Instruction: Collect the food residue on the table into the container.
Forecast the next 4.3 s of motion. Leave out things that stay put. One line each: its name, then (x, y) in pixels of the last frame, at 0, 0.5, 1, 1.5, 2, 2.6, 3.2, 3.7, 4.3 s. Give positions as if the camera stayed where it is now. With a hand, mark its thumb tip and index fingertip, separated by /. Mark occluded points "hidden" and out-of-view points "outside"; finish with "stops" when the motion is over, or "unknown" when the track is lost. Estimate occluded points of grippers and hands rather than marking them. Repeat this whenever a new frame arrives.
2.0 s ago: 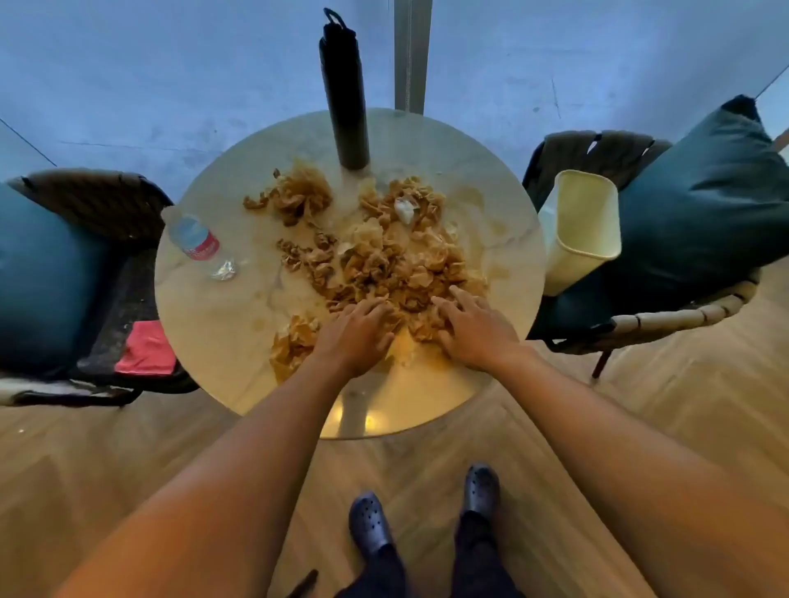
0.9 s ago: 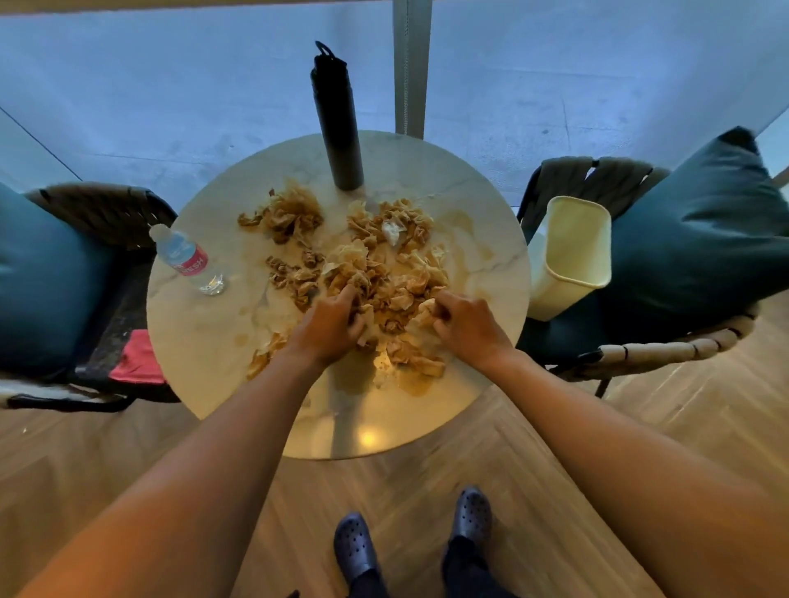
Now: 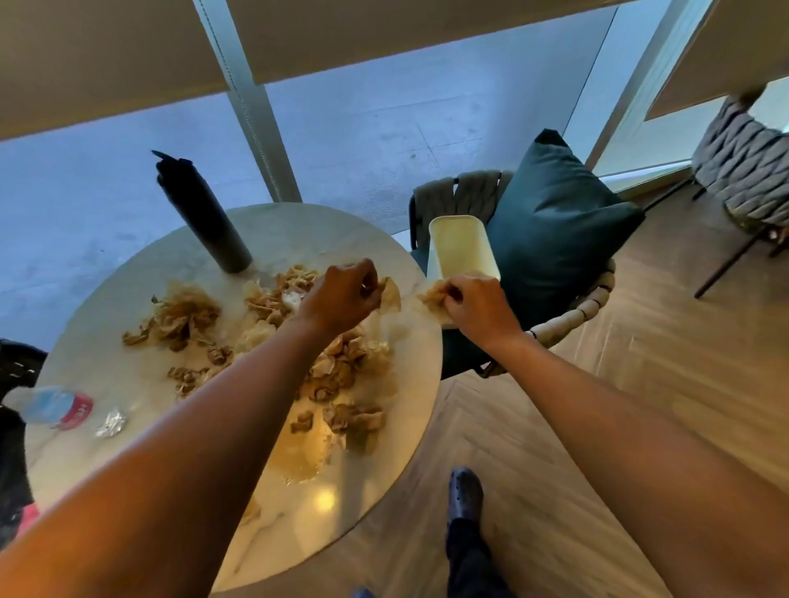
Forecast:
soggy brown tissue scrap: (388, 295) (461, 234) (464, 261) hidden hidden hidden hidden hidden hidden
soggy brown tissue scrap: (434, 298) (485, 249) (473, 268) hidden hidden hidden hidden hidden hidden
small dark brown tissue wad: (302, 422) (302, 422) (302, 422) (302, 422) (302, 422) (301, 425) (297, 425) (324, 327) (456, 240)
crumpled brown tissue wad: (354, 420) (354, 420) (354, 420) (354, 420) (354, 420) (341, 420) (353, 387) (413, 300) (489, 225)
left hand: (383, 286)/(373, 284) (461, 231)/(451, 234) (462, 241)/(453, 232) (401, 281)/(394, 275) (295, 392)/(286, 383) (300, 430)/(303, 412) (300, 418)/(294, 410) (331, 329)/(323, 313) (459, 242)/(455, 240)
right hand: (445, 295)/(442, 295) (495, 249)/(493, 252) (479, 252)/(475, 236) (440, 273)/(435, 259) (364, 382)/(355, 366) (344, 425)/(331, 419) (363, 389)/(352, 390) (420, 306)/(412, 303) (504, 227)/(495, 221)

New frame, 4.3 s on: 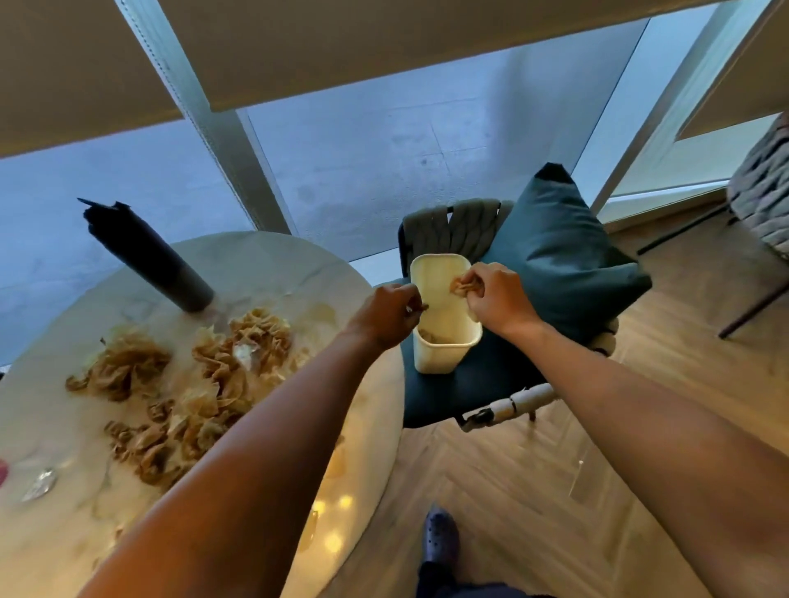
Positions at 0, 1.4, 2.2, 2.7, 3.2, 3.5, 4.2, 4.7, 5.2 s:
small brown tissue scrap: hidden hidden (248, 478) (239, 468) (235, 477) (219, 475) (262, 427) (379, 348) hidden
soggy tan tissue scrap: hidden hidden (301, 432) (299, 434) (311, 437) (295, 433) (328, 400) (433, 340) (440, 320)
left hand: (421, 311)/(417, 307) (257, 440)/(259, 426) (258, 488)/(243, 473) (247, 480)/(232, 456) (241, 494)/(230, 445) (227, 482)/(220, 462) (270, 440)/(273, 417) (386, 357)/(375, 344) (433, 313)/(422, 282)
right hand: (476, 294)/(467, 286) (322, 416)/(313, 400) (312, 452)/(301, 418) (312, 435)/(295, 419) (314, 444)/(312, 434) (299, 425)/(290, 423) (328, 404)/(320, 401) (426, 344)/(431, 338) (446, 321)/(443, 292)

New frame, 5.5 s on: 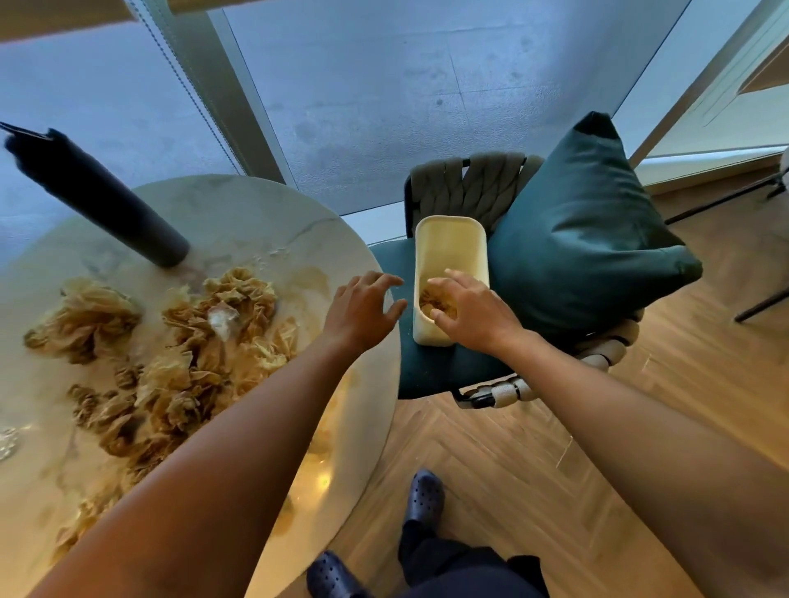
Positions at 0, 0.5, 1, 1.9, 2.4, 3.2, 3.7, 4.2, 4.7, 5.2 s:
small brown tissue wad: (290, 450) (290, 450) (283, 445) (282, 422) (388, 342) hidden hidden hidden hidden hidden
small brown tissue wad: (303, 411) (303, 411) (295, 414) (340, 383) (446, 329) hidden hidden hidden hidden hidden
thin tan tissue piece: hidden hidden hidden hidden hidden hidden hidden (231, 422) (235, 439) (235, 438)
small tan tissue shred: hidden hidden hidden hidden hidden hidden hidden (279, 397) (260, 416) (267, 414)
left hand: (405, 300)/(399, 280) (273, 385)/(267, 375) (288, 454)/(276, 448) (281, 438)/(270, 426) (387, 354)/(383, 342) (399, 314)/(398, 300) (255, 376)/(254, 368) (220, 437)/(220, 413) (230, 462)/(230, 438) (227, 460)/(222, 438)
right hand: (433, 311)/(432, 280) (336, 387)/(330, 360) (295, 430)/(280, 418) (331, 395)/(328, 378) (434, 333)/(435, 331) (434, 307)/(433, 296) (340, 360)/(338, 350) (280, 404)/(275, 390) (264, 421)/(266, 412) (277, 407)/(280, 404)

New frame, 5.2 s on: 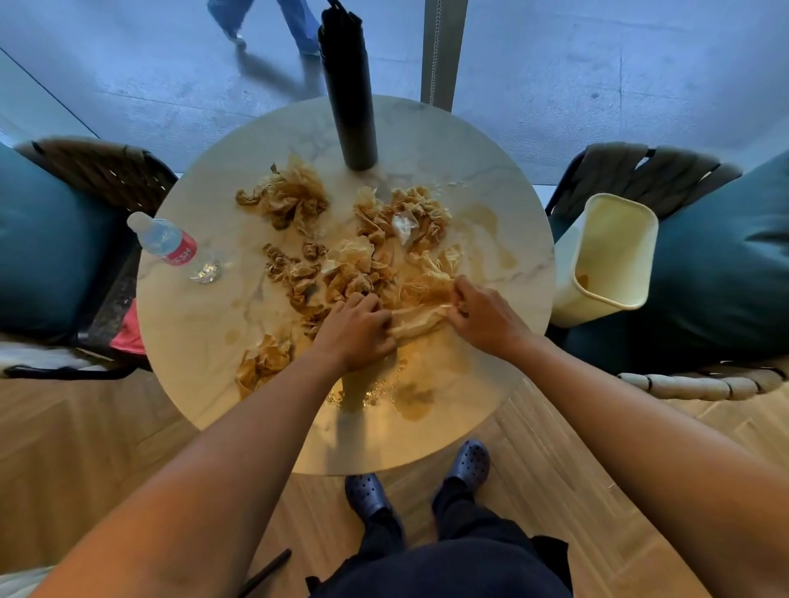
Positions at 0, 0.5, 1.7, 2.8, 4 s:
thin tan tissue piece: (404, 324) (408, 311) (599, 249) hidden hidden
small tan tissue shred: (444, 312) (470, 296) (664, 287) hidden hidden
crumpled tan tissue wad: (434, 274) (434, 274) (434, 274) (434, 274) (435, 294)
left hand: (397, 339)/(390, 322) (403, 305)/(398, 287) (604, 267)/(605, 239) (562, 281)/(560, 273) (394, 292)/(396, 281)
right hand: (454, 309)/(459, 307) (474, 303)/(468, 296) (659, 286)/(655, 283) (602, 275)/(592, 263) (452, 304)/(439, 291)

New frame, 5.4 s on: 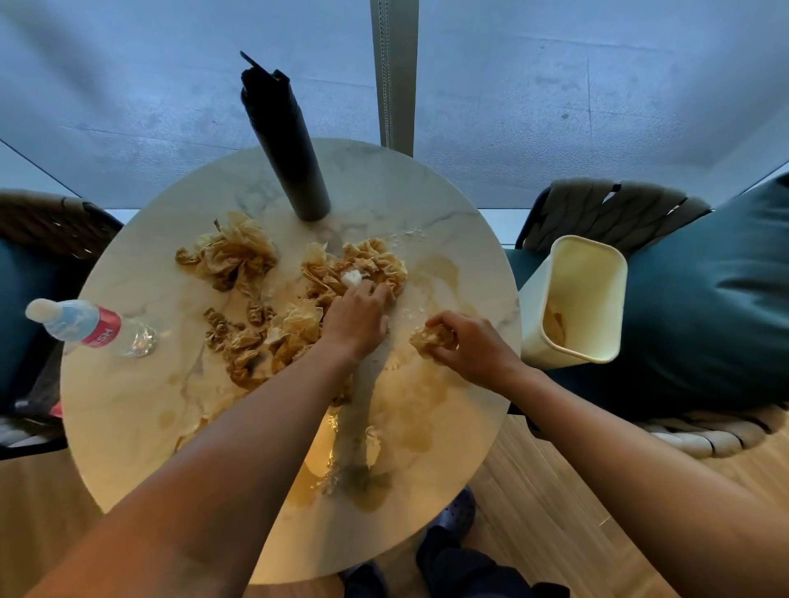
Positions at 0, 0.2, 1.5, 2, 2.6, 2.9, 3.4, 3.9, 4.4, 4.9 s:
crumpled tan tissue wad: (430, 339) (432, 341) (491, 367) (631, 350) (603, 332) hidden hidden hidden hidden hidden
soggy brown tissue piece: (390, 286) (392, 285) (424, 334) (569, 321) (590, 319) hidden hidden hidden hidden hidden
flat soggy brown tissue: (186, 462) (186, 462) (186, 462) (186, 462) (186, 462) (186, 462) (186, 462) (186, 462) (215, 478) (191, 496)
left hand: (386, 315)/(386, 290) (385, 315)/(397, 287) (427, 339)/(429, 319) (553, 325)/(550, 317) (587, 324)/(585, 294) (539, 325)/(538, 309) (421, 372)/(420, 359) (286, 430)/(290, 416) (191, 486)/(175, 449) (148, 487)/(153, 480)
right hand: (426, 349)/(427, 322) (428, 352)/(429, 325) (489, 371)/(492, 349) (624, 364)/(626, 347) (626, 319)/(620, 290) (585, 322)/(578, 303) (479, 359)/(472, 343) (360, 422)/(353, 407) (249, 460)/(238, 444) (209, 469)/(185, 430)

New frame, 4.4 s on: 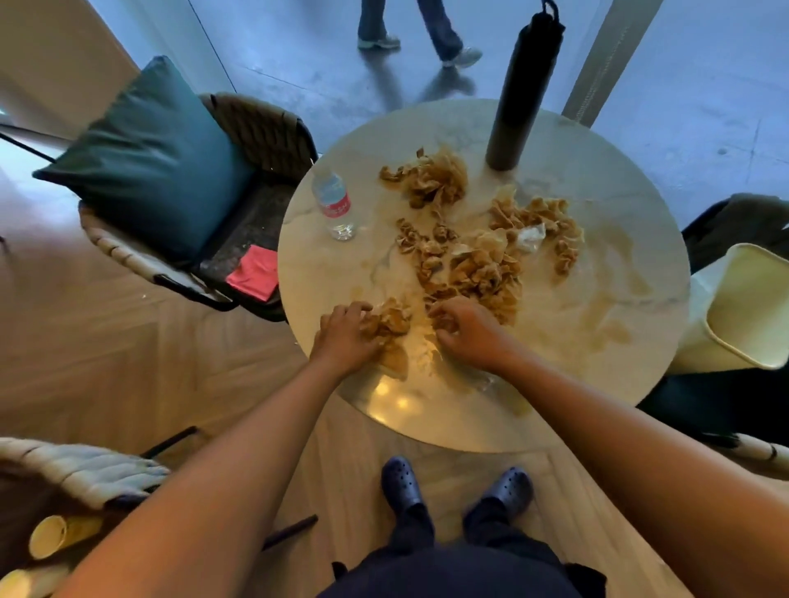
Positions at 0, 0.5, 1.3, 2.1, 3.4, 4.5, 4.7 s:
flat soggy brown tissue: (387, 349) (366, 356) (371, 291) (579, 290) hidden hidden hidden
crumpled brown tissue clump: (393, 318) (388, 323) (448, 307) (648, 329) hidden hidden hidden
small dark brown tissue clump: hidden hidden hidden hidden (477, 307) (477, 307) (449, 300)
left hand: (383, 341)/(371, 312) (351, 331)/(350, 330) (381, 306)/(381, 288) (584, 297)/(580, 272) (757, 293)/(755, 277) (467, 290)/(472, 287) (451, 309)/(450, 302)
right hand: (438, 334)/(429, 320) (394, 335)/(383, 299) (448, 310)/(451, 292) (665, 331)/(664, 319) outside (543, 313)/(540, 298) (498, 322)/(493, 307)

